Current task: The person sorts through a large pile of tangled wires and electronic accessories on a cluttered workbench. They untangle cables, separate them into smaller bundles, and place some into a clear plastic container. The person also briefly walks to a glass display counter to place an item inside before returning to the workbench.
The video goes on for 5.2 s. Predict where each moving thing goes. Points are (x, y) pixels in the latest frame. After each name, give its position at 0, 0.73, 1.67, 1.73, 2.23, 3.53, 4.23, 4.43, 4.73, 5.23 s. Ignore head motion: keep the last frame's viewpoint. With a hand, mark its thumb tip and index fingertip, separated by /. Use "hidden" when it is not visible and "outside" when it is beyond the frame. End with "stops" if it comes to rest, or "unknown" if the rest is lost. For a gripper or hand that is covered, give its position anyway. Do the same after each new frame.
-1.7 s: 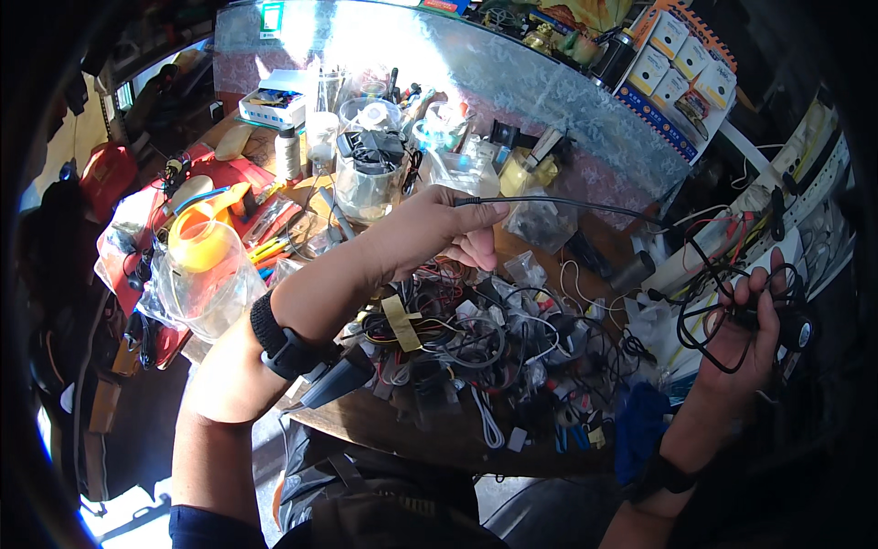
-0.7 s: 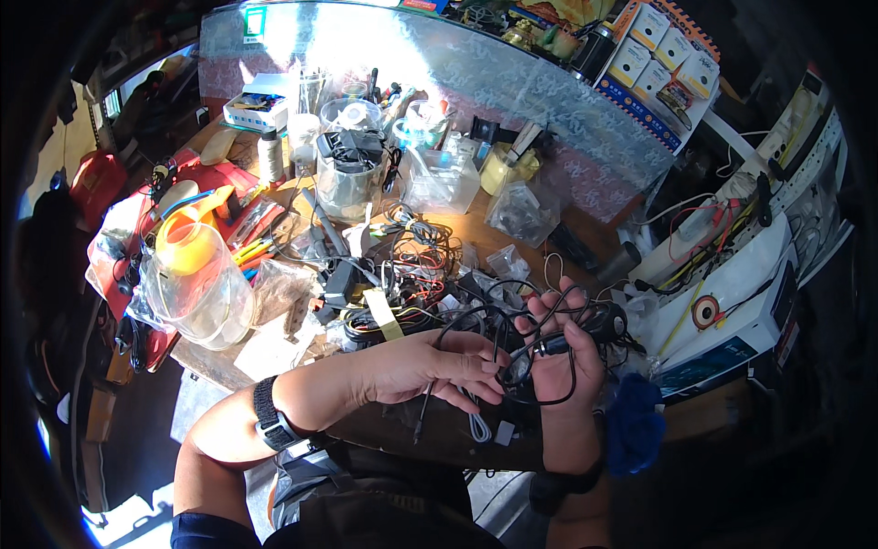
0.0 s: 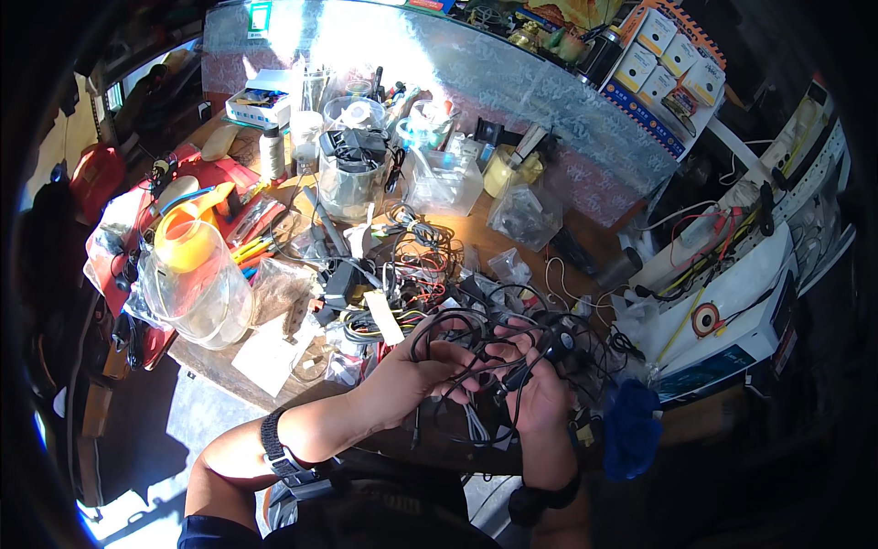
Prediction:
coiled black car charger with blue band: (129, 338) (129, 338) (137, 323) (132, 321) (118, 344) (312, 371) (329, 369) (327, 374) (330, 375) (323, 381)
black charger in clear plastic bag: (148, 292) (148, 292) (148, 292) (148, 292) (148, 292) (148, 292) (167, 337) (200, 349) (229, 351) (233, 365)
large clear round plastic container: (200, 285) (200, 285) (200, 285) (200, 285) (216, 271) (284, 215) stops
left hand: (456, 370)/(466, 322) (466, 434)/(480, 395) (145, 336)/(124, 311) (139, 330)/(125, 314) (106, 357)/(123, 344) (191, 335)/(167, 312) (170, 377)/(175, 319) (200, 377)/(210, 335) (235, 377)/(232, 334) (247, 389)/(238, 342)
right hand: (539, 350)/(516, 320) (525, 319)/(523, 295) (492, 272)/(486, 253) (434, 309)/(424, 281) (234, 312)/(222, 288) (300, 374)/(292, 353) (327, 367)/(306, 353) (326, 366)/(304, 346) (336, 361)/(300, 344) (328, 374)/(308, 343)

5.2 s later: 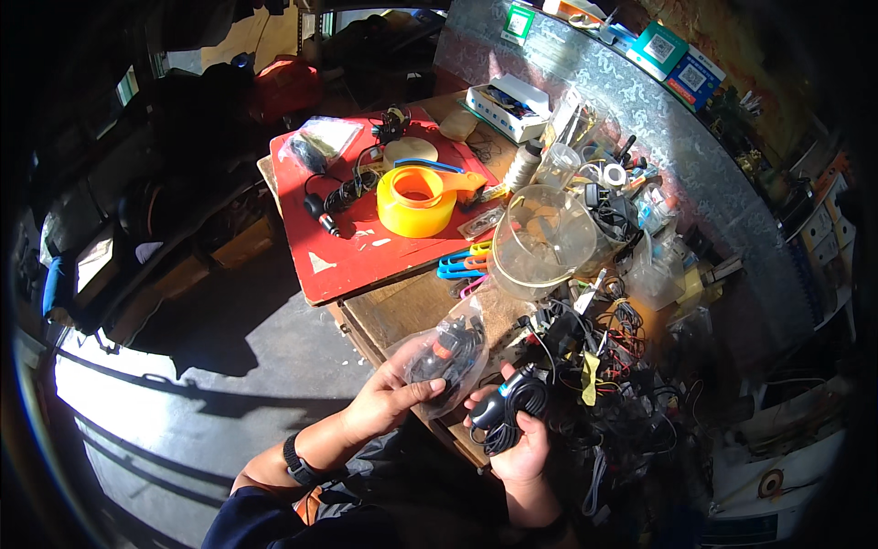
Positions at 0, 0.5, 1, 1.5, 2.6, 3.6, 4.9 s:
coiled black car charger with blue band: (509, 409) hidden hidden hidden hidden hidden (252, 232)
black charger in clear plastic bag: (444, 361) (506, 412) (500, 408) (489, 398) (501, 409) (453, 388) (307, 213)
bundled black car charger with silver tip: (340, 198) (340, 198) (350, 191) (357, 245) (474, 382) hidden hidden
left hand: (444, 389)/(450, 338) (405, 311)/(411, 293) (343, 211)/(330, 193) (327, 259)/(352, 267) (469, 410)/(501, 355) unknown
right hand: (528, 409)/(506, 367) (542, 424)/(505, 366) (532, 418)/(496, 366) (518, 401)/(486, 372) (523, 417)/(493, 397) (441, 415)/(488, 359) (301, 218)/(345, 112)

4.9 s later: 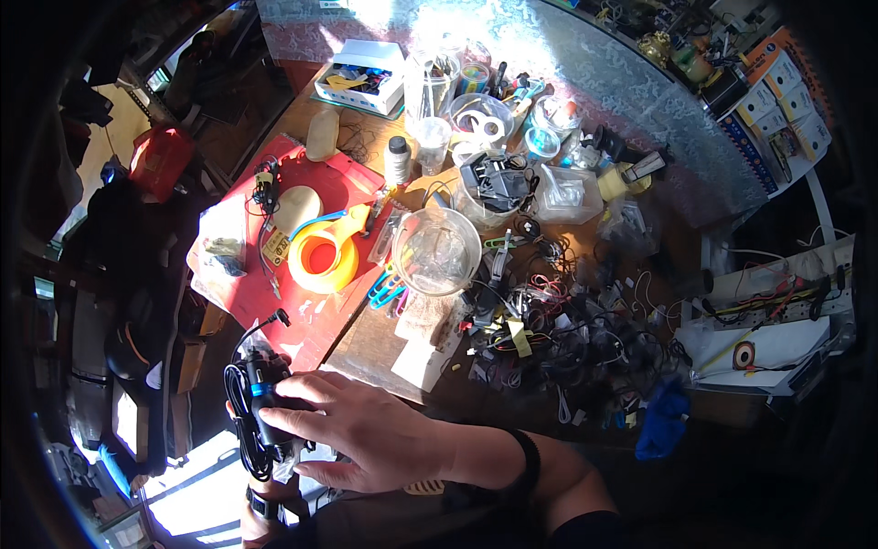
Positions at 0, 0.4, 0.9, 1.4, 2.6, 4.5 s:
coiled black car charger with blue band: (258, 412) (161, 480) (163, 537) outside hidden hidden
black charger in clear plastic bag: (272, 373) (156, 448) (149, 517) outside hidden hidden
left hand: (240, 425)/(272, 373) (136, 484)/(164, 438) outside/(147, 515) outside unknown
right hand: (308, 469)/(269, 408) (165, 496)/(132, 469) (113, 409)/(118, 412) (168, 488)/(173, 488) outside unknown

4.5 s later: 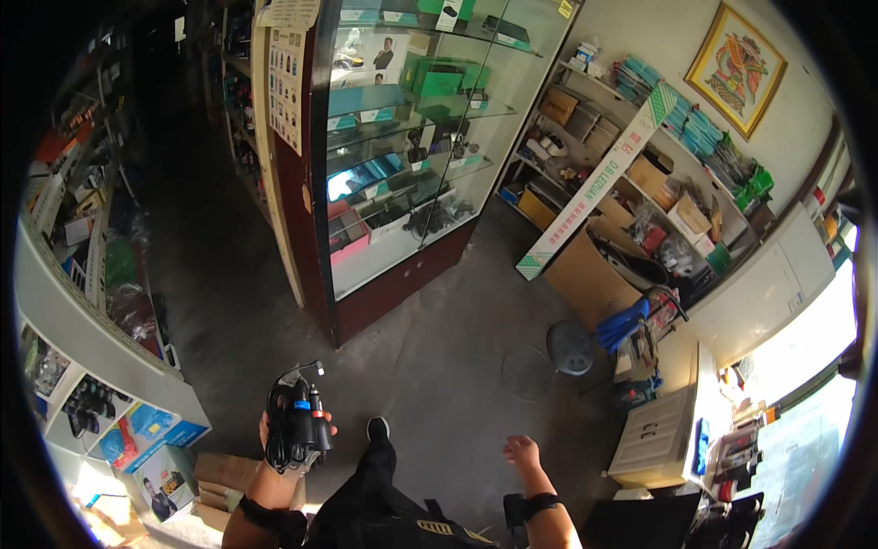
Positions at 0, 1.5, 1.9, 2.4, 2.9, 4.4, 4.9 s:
coiled black car charger with blue band: (292, 423) (479, 299) (509, 311) (525, 286) (520, 289) (495, 275) (418, 258)
black charger in clear plastic bag: (318, 420) (481, 282) (507, 293) (520, 270) (518, 271) (501, 280) (440, 225)
glass cabinet door: (398, 144) (398, 144) (393, 140) (382, 150) (383, 149) (380, 218) (380, 218)
left hand: (260, 410)/(308, 397) (452, 348)/(442, 318) (488, 363)/(465, 334) (504, 338)/(482, 313) (497, 339)/(478, 313) (483, 299)/(461, 311) (442, 283)/(424, 298)
right hand: (508, 448)/(506, 447) (433, 172)/(442, 167) (431, 188)/(428, 181) (423, 181)/(422, 176) (439, 182)/(435, 177) (480, 288)/(456, 309) (435, 236)/(416, 265)

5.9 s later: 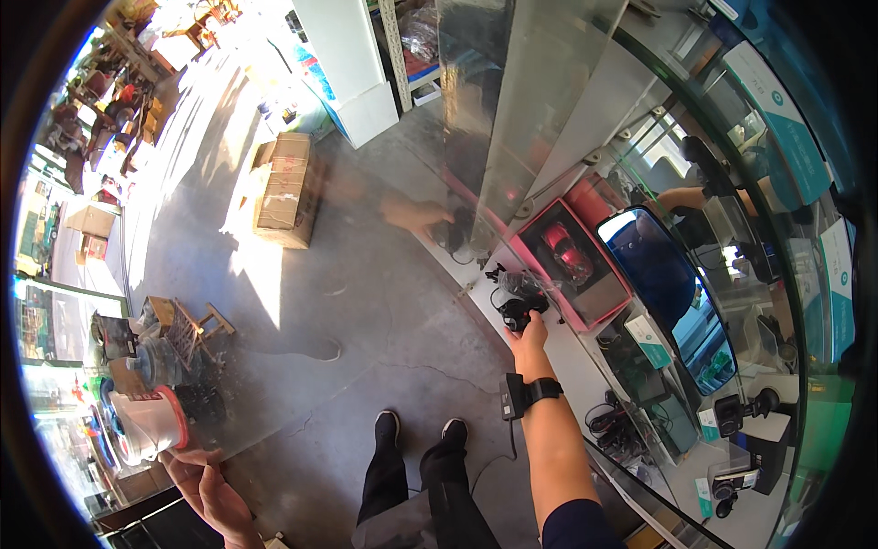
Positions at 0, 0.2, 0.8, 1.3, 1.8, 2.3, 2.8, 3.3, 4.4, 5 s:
coiled black car charger with blue band: (519, 310) (510, 286) (523, 299) (520, 297) (520, 297) (520, 297) (520, 297) (520, 297) hidden hidden
black charger in clear plastic bag: (519, 290) (510, 270) (515, 278) (519, 288) (519, 288) hidden hidden hidden hidden hidden
glass cabinet door: (322, 268) (325, 270) (328, 288) (264, 404) (566, 370) (735, 256) (727, 174) (727, 174) hidden hidden
left hand: (206, 467)/(196, 454) (206, 468)/(196, 456) (218, 477)/(206, 467) (264, 509)/(264, 495) outside (298, 494)/(295, 491) (341, 541)/(345, 543) (290, 505)/(295, 509) (147, 342)/(151, 350) (112, 177)/(113, 181)
right hand: (532, 306)/(529, 307) (523, 280)/(514, 281) (517, 297)/(521, 304) (458, 441)/(455, 440) (469, 524)/(480, 507) (588, 467)/(596, 458) (625, 415)/(623, 408) (398, 366)/(413, 359) (170, 171)/(175, 173) (181, 124)/(185, 127)

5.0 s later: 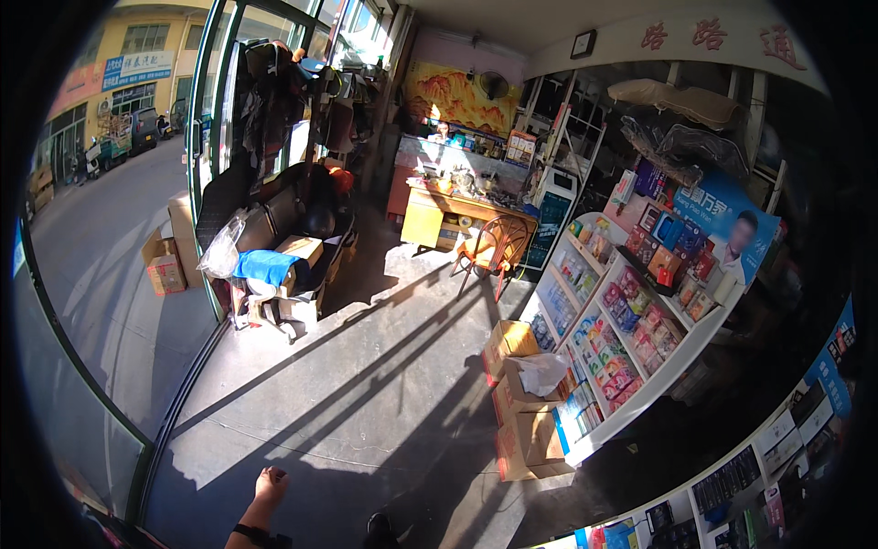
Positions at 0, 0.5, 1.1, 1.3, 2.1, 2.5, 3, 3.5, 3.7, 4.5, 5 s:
small black cable bundle: hidden hidden hidden hidden hidden hidden hidden (490, 207) (490, 204) (496, 190) (484, 200)
left hand: (287, 483)/(284, 482) (267, 463)/(266, 469) (350, 280)/(348, 283) (348, 291)/(344, 295) (400, 221)/(399, 223) (399, 227)/(396, 230) (429, 206)/(428, 208) (446, 192)/(445, 194) (465, 190)/(463, 192) (480, 199)/(481, 198) (478, 198)/(480, 198)
right hand: outside (433, 394)/(432, 396) (462, 359)/(460, 365) (458, 319)/(456, 324) (464, 279)/(465, 284) (472, 231)/(471, 233) (484, 210)/(484, 212) (487, 207)/(488, 210) (488, 203)/(488, 204) (497, 190)/(497, 189) (483, 201)/(483, 200)

